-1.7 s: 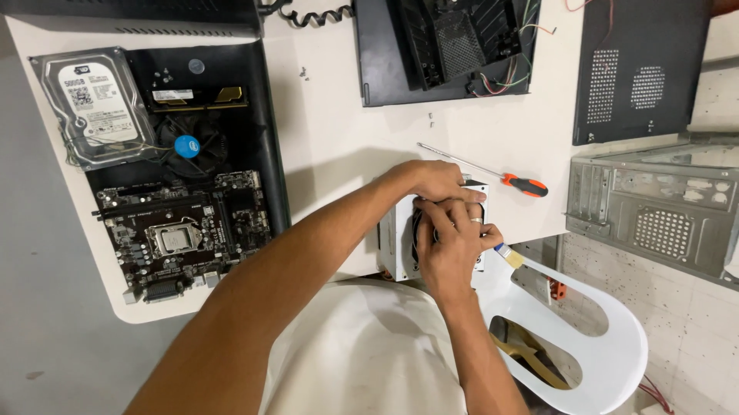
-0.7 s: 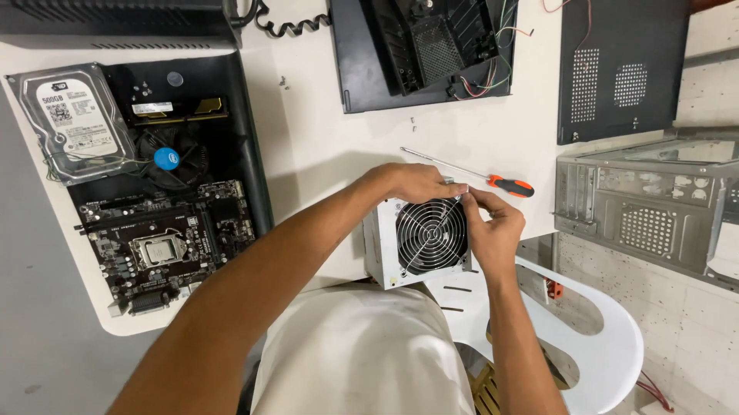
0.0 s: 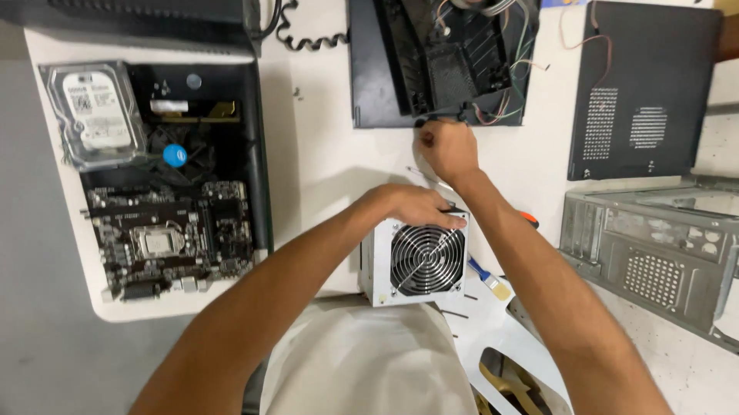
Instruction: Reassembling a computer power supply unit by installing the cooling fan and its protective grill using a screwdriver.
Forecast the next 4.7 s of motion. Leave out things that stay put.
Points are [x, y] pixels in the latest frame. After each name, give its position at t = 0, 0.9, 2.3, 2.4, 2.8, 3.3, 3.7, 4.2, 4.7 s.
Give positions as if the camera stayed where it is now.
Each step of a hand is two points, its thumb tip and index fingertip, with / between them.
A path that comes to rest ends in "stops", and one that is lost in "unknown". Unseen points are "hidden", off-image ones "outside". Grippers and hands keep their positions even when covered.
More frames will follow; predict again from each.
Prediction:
small silver screw: [422, 150] [422, 150] [422, 150] [422, 150] [422, 150] [422, 150] [441, 151] [449, 216] [458, 290]
left hand: [466, 221]/[448, 216] [456, 242]/[445, 229] [456, 246]/[444, 229] [462, 239]/[446, 228] [462, 232]/[444, 226] [464, 226]/[436, 220] [466, 221]/[442, 217] [470, 218]/[444, 215] [467, 227]/[442, 220]
right hand: [421, 142]/[424, 136] [395, 300]/[392, 297] [386, 295]/[416, 286] [388, 295]/[419, 289] [391, 302]/[422, 291] [439, 319]/[466, 307] [441, 153]/[447, 147] [484, 187]/[501, 168] [457, 297]/[485, 282]

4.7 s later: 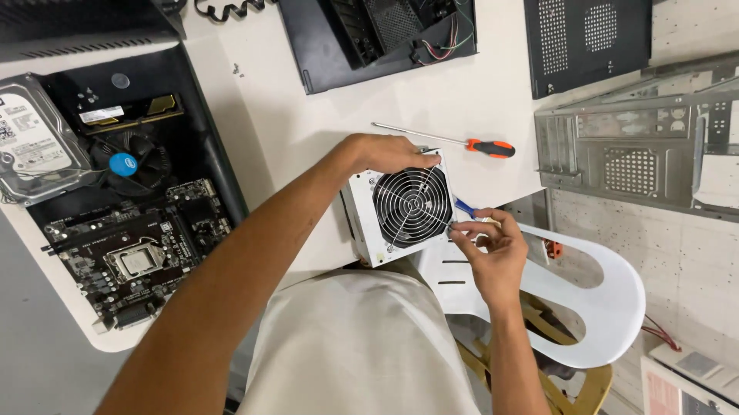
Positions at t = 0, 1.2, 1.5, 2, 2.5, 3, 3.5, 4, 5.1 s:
left hand: [443, 163]/[419, 166] [442, 163]/[424, 165] [446, 166]/[426, 169] [444, 162]/[425, 164] [454, 161]/[428, 163] [425, 209]/[420, 185] [426, 210]/[421, 183] [420, 204]/[418, 179] [431, 204]/[420, 179]
right hand: [450, 235]/[474, 214] [449, 234]/[471, 205] [449, 232]/[456, 209] [453, 231]/[457, 220] [454, 230]/[461, 224] [464, 228]/[462, 221] [451, 226]/[457, 220] [450, 225]/[457, 218] [478, 161]/[484, 132]

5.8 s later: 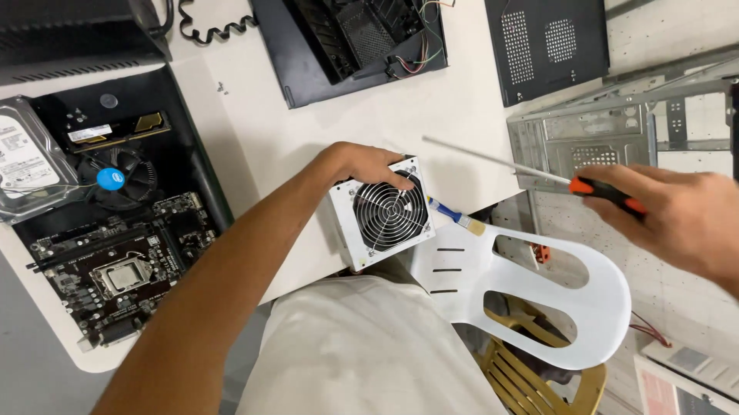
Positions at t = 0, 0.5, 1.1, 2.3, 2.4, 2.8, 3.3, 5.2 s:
orange and black screwdriver: [557, 180] [541, 185] [537, 187] [504, 179] [504, 189] [507, 173] [494, 189] [646, 298]
left hand: [412, 188]/[401, 157] [411, 180]/[406, 167] [413, 182]/[405, 161] [415, 182]/[405, 168] [415, 182]/[406, 168] [413, 182]/[403, 166] [415, 183]/[407, 168] [412, 199]/[412, 175]
right hand: [591, 199]/[587, 171] [592, 205]/[575, 173] [590, 206]/[569, 174] [560, 183]/[591, 151] [548, 183]/[582, 167] [579, 183]/[605, 135] [555, 216]/[560, 173] [657, 277]/[670, 263]

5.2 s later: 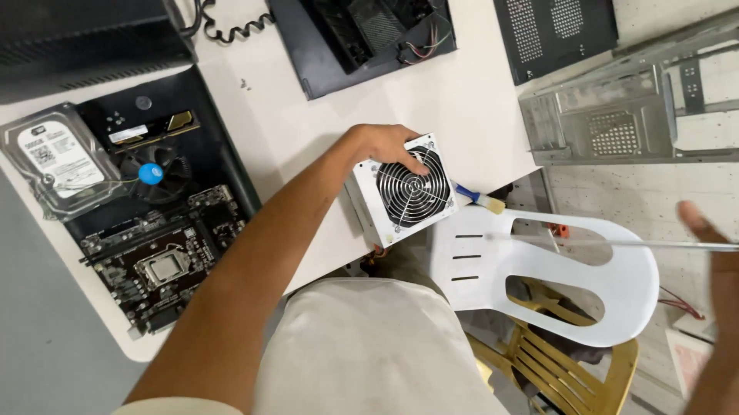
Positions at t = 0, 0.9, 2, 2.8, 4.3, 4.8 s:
power supply unit with fan and wire grill: [404, 191] [400, 185] [402, 188] [395, 187] [384, 188] [386, 188]
orange and black screwdriver: [670, 244] [430, 265] [424, 275] [520, 179] [460, 233] [460, 245]
left hand: [428, 175]/[426, 154] [409, 158]/[404, 147] [387, 190]/[407, 163] [382, 184]/[405, 162] [376, 190]/[396, 163] [376, 190]/[398, 157]
right hand: [680, 226]/[692, 213] [421, 219]/[425, 234] [428, 220]/[425, 235] [577, 151]/[529, 187] [501, 290]/[528, 249] [506, 288]/[515, 263]

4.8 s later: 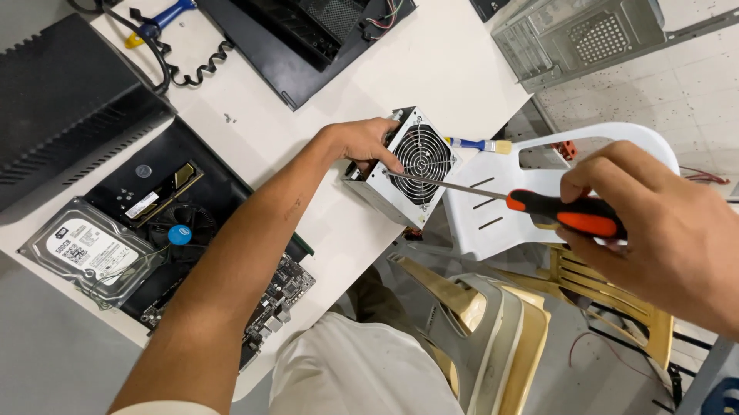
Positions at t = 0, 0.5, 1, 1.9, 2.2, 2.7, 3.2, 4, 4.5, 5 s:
orange and black screwdriver: [512, 199] [505, 186] [508, 161] [513, 176] [505, 184] [516, 185] [634, 235] [449, 267] [444, 264] [534, 259]
left hand: [399, 173]/[405, 134] [400, 171]/[402, 130] [400, 172]/[408, 140] [403, 170]/[403, 127] [402, 170]/[405, 134] [405, 169]/[412, 141] [403, 170]/[407, 138] [406, 169]/[418, 135] [404, 188]/[415, 139] [404, 195]/[415, 139]
right hand: [570, 224]/[573, 198] [593, 213]/[565, 181] [551, 128]/[572, 146] [603, 174]/[639, 159] [642, 214]/[595, 180] [641, 188]/[614, 172] [738, 206]/[715, 219] [435, 202]/[430, 206] [435, 206]/[436, 206] [572, 199]/[568, 219]

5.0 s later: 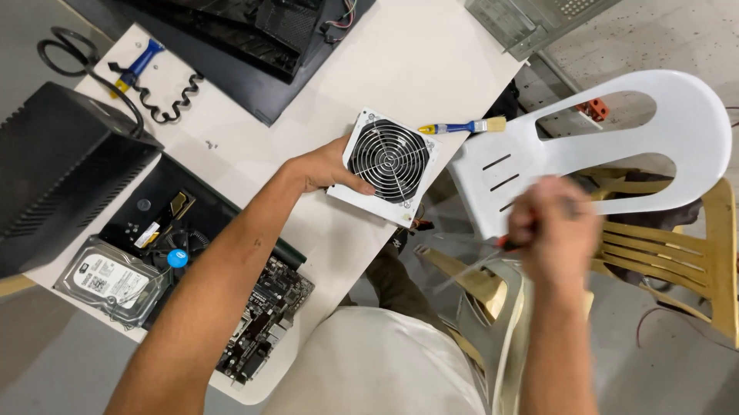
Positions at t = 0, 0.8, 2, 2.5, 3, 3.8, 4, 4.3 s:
orange and black screwdriver: [499, 249] [511, 177] [464, 240] [487, 239] [482, 246] [492, 238] [533, 220] [573, 196]
right hand: [532, 180]/[531, 203] [620, 100]/[594, 152] [543, 277]/[535, 236] [528, 288]/[550, 236] [527, 285]/[517, 243] [526, 260]/[551, 231] [606, 222]/[621, 209] [574, 140]/[581, 153]

